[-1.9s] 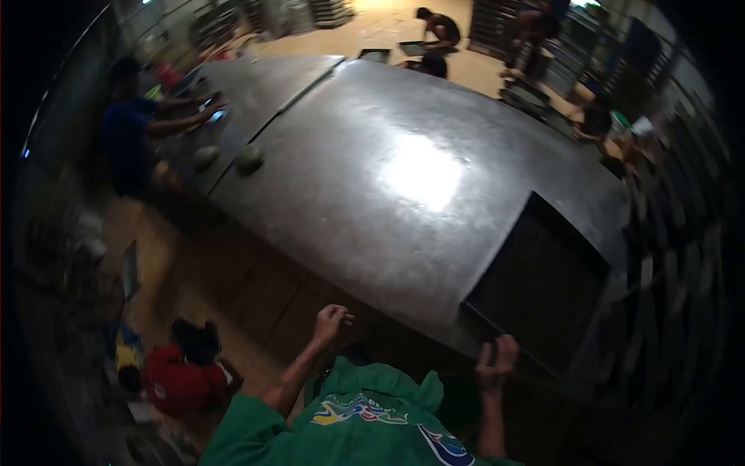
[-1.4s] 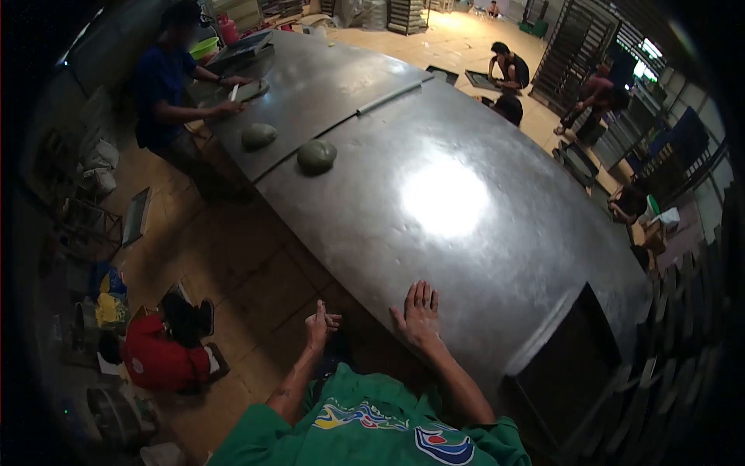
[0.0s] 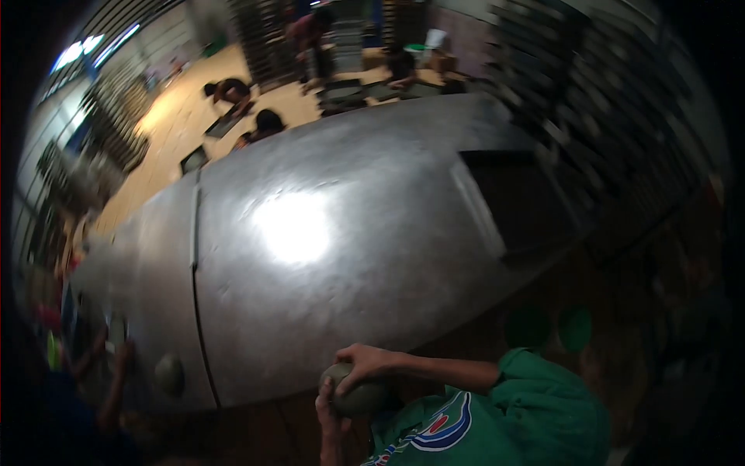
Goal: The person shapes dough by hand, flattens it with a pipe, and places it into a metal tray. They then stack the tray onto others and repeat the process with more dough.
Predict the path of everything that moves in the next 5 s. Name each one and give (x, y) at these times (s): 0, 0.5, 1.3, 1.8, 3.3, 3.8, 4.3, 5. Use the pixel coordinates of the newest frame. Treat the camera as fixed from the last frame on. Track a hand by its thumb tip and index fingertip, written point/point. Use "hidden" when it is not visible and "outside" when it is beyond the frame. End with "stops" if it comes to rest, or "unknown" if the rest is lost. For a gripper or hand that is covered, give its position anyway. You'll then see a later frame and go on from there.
green dough piece: (353, 389) (497, 369) (518, 364) (484, 377) (400, 245) (443, 265) (416, 225) (375, 239)
left hand: (326, 380)/(338, 372) (489, 374)/(493, 366) (514, 356)/(524, 352) (476, 391)/(481, 372) (361, 281)/(370, 277) (423, 252)/(433, 249) (397, 208)/(403, 211) (388, 202)/(385, 209)
right hand: (347, 397)/(338, 374) (529, 359)/(520, 350) (551, 358)/(542, 354) (513, 378)/(506, 363) (409, 229)/(407, 225) (466, 231)/(455, 235) (439, 189)/(434, 198) (406, 214)/(391, 231)

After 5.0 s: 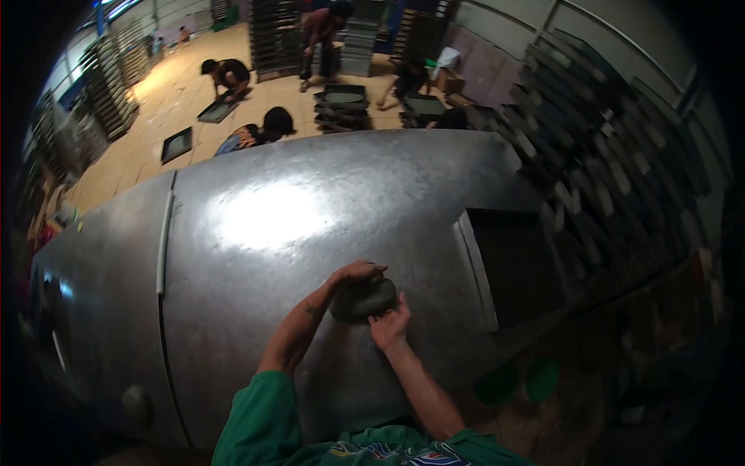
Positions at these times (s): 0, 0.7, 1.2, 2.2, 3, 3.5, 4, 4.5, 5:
left hand: (383, 265)/(377, 268) (367, 284)/(353, 264) (370, 297)/(354, 272) (350, 316)/(331, 293) (382, 314)/(361, 295) (359, 305)/(341, 284) (387, 336)/(367, 314) (342, 452)/(328, 450) (197, 311)/(183, 305)
right hand: (404, 293)/(382, 299) (366, 301)/(363, 274) (368, 300)/(357, 278) (381, 301)/(384, 272) (378, 324)/(362, 292) (378, 304)/(381, 277) (378, 336)/(371, 306) (419, 356)/(429, 332) (416, 341)/(431, 324)

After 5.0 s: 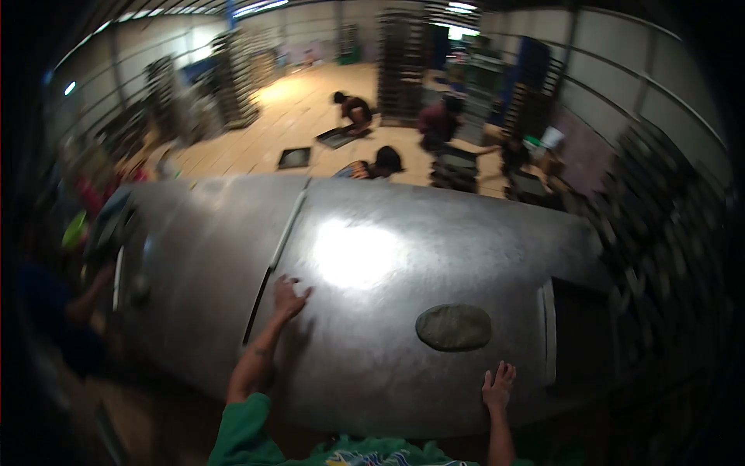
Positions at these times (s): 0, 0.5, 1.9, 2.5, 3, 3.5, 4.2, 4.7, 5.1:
green dough piece: (454, 327) (454, 327) (456, 326) (454, 323) (455, 335) (461, 344) (458, 333) (457, 327) (458, 320)
white plastic pipe: (287, 231) (305, 260) (447, 332) (450, 329) (449, 362) (454, 377) (451, 324) (450, 318) (453, 301)
left hand: (311, 290)/(297, 281) (327, 301)/(306, 285) (414, 336)/(404, 326) (412, 321)/(405, 312) (416, 355)/(401, 333) (413, 390)/(409, 373) (408, 312)/(402, 302) (407, 301)/(403, 289) (411, 286)/(407, 276)
right hand: (488, 374)/(504, 364) (425, 375)/(450, 371) (494, 326)/(496, 321) (493, 321)/(496, 324) (481, 348)/(501, 327) (492, 379)/(504, 361) (501, 307)/(505, 302) (496, 303)/(502, 298) (495, 290)/(501, 289)

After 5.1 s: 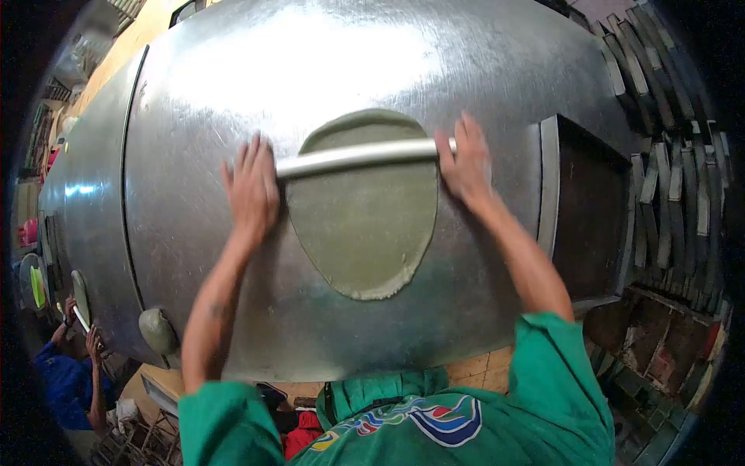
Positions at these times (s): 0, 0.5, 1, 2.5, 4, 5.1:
green dough piece: (363, 204) (362, 190) (367, 188) (365, 278) (387, 314) (698, 335)
white plastic pipe: (361, 154) (357, 137) (358, 171) (201, 262) (231, 215) (231, 215)
left hand: (264, 158)/(260, 136) (265, 125)/(264, 106) (265, 149)/(268, 134) (260, 332)/(235, 311) (401, 210)/(381, 195) (721, 284)/(723, 263)
right hand: (443, 132)/(458, 125) (438, 101)/(451, 93) (440, 155)/(457, 134) (427, 347)/(451, 325) (458, 205)/(469, 203) unknown

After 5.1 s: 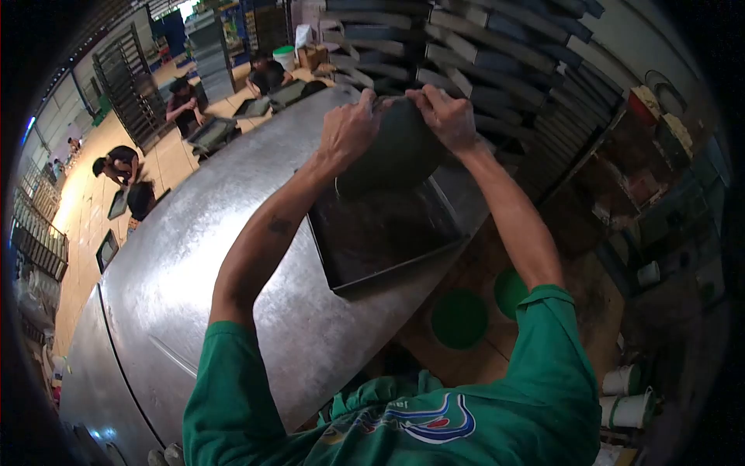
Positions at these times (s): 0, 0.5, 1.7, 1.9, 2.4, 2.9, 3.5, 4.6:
green dough piece: (390, 151) (378, 198) (379, 207) (379, 207) (379, 207) (379, 207) hidden hidden
white plastic pipe: (175, 356) (175, 356) (260, 280) (262, 278) (267, 287) stops
square metal tray: hidden hidden outside outside outside outside (366, 195) (384, 199)
left hand: (386, 105)/(370, 101) (339, 166)/(332, 173) (295, 318)/(284, 306) (298, 316)/(287, 304) (337, 300)/(343, 302) (389, 265)/(405, 268) (278, 388)/(296, 378) outside
right hand: (410, 95)/(428, 99) (369, 155)/(377, 155) outside outside outside outside (456, 183)/(449, 182) (167, 461)/(171, 437)

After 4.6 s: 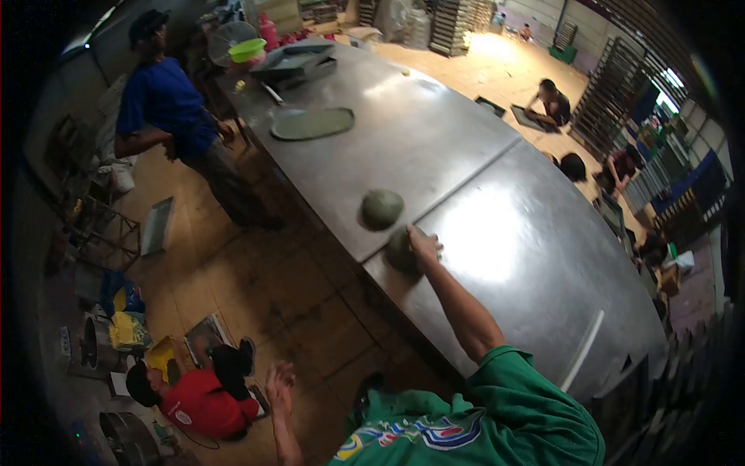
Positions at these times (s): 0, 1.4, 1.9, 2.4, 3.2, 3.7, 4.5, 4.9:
green dough ball: (404, 250) (520, 366) (506, 327) stops
left hand: (276, 365)/(283, 358) (527, 361)/(528, 352) (508, 322)/(495, 313) (528, 280)/(524, 277) unknown
right hand: (408, 231)/(437, 242) (542, 371)/(540, 360) (546, 368)/(549, 366) outside unknown

